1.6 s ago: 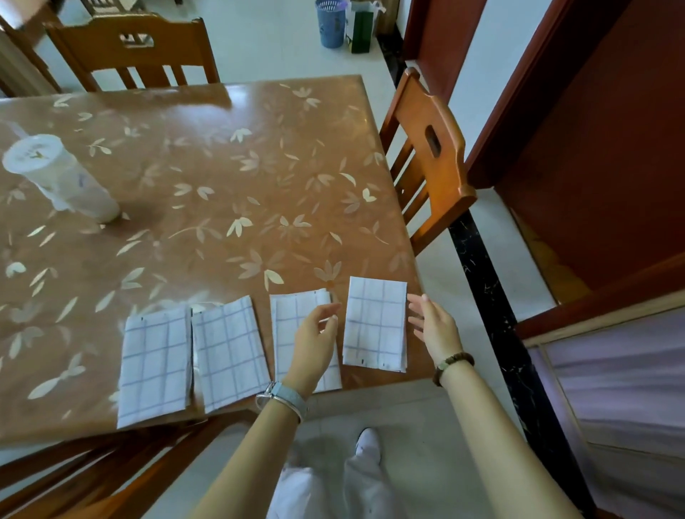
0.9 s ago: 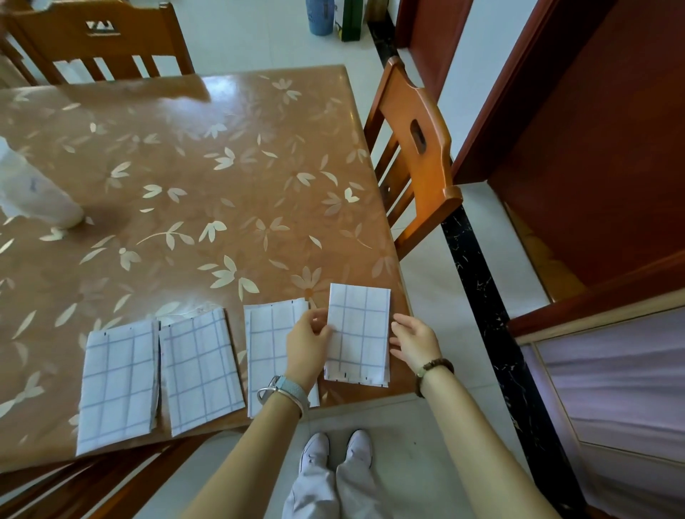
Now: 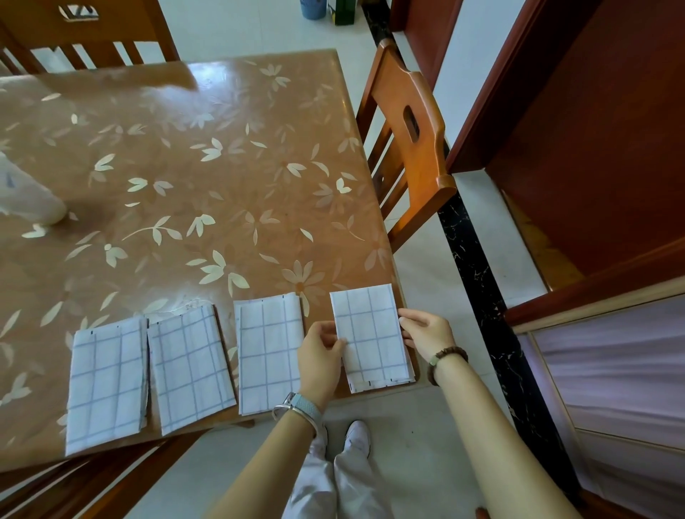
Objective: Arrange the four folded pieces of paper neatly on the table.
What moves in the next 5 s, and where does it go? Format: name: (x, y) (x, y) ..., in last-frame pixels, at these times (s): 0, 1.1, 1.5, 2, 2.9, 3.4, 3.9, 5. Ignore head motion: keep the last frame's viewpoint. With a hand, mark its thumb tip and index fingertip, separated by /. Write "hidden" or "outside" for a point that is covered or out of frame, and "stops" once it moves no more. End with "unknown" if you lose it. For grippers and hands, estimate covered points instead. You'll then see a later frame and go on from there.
folded grid-patterned paper: (270, 353) (269, 352) (286, 349) (295, 349) (291, 347) (291, 347) (291, 347) (298, 347)
folded grid-patterned paper: (190, 369) (190, 369) (190, 369) (190, 369) (189, 363) (207, 359) (226, 360) (216, 366)
left hand: (341, 337)/(339, 327) (241, 352)/(237, 330) (260, 349)/(256, 330) (270, 350)/(267, 329) (160, 380)/(152, 367) (184, 372)/(177, 353) (208, 371)/(200, 355) (287, 355)/(279, 334)
right hand: (402, 321)/(400, 311) (305, 336)/(301, 329) (320, 335)/(314, 328) (329, 335)/(326, 327) (225, 349)/(221, 342) (234, 355)/(234, 344) (257, 360)/(257, 349) (326, 335)/(326, 322)

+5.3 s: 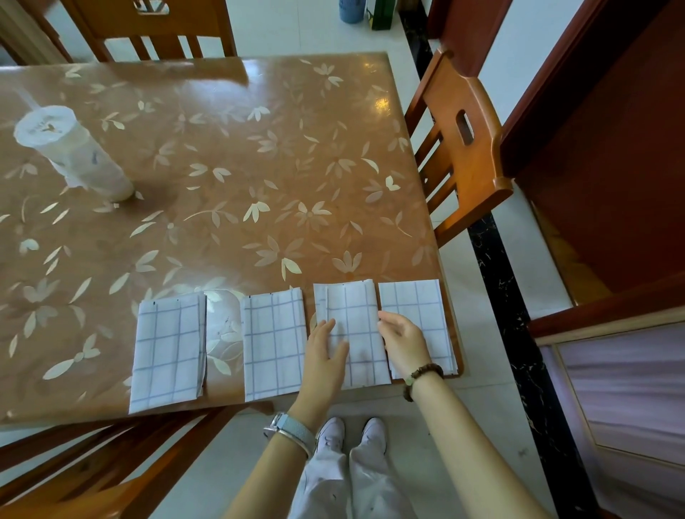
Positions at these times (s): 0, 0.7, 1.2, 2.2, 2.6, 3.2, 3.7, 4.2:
folded grid-patterned paper: (169, 351) (169, 351) (169, 351) (169, 351) (169, 351) (187, 348) (211, 349) (210, 348)
left hand: (344, 340)/(334, 319) (261, 349)/(250, 333) (274, 347)/(266, 327) (171, 343)/(163, 325) (134, 357)/(121, 342) (151, 356)/(151, 340) (177, 355)/(178, 337) (177, 352)/(176, 335)
right hand: (381, 324)/(378, 311) (309, 334)/(304, 323) (315, 337)/(310, 324) (260, 325)/(256, 316) (200, 324)/(198, 325) (203, 338)/(202, 336) (231, 340)/(235, 334) (236, 337)/(240, 331)

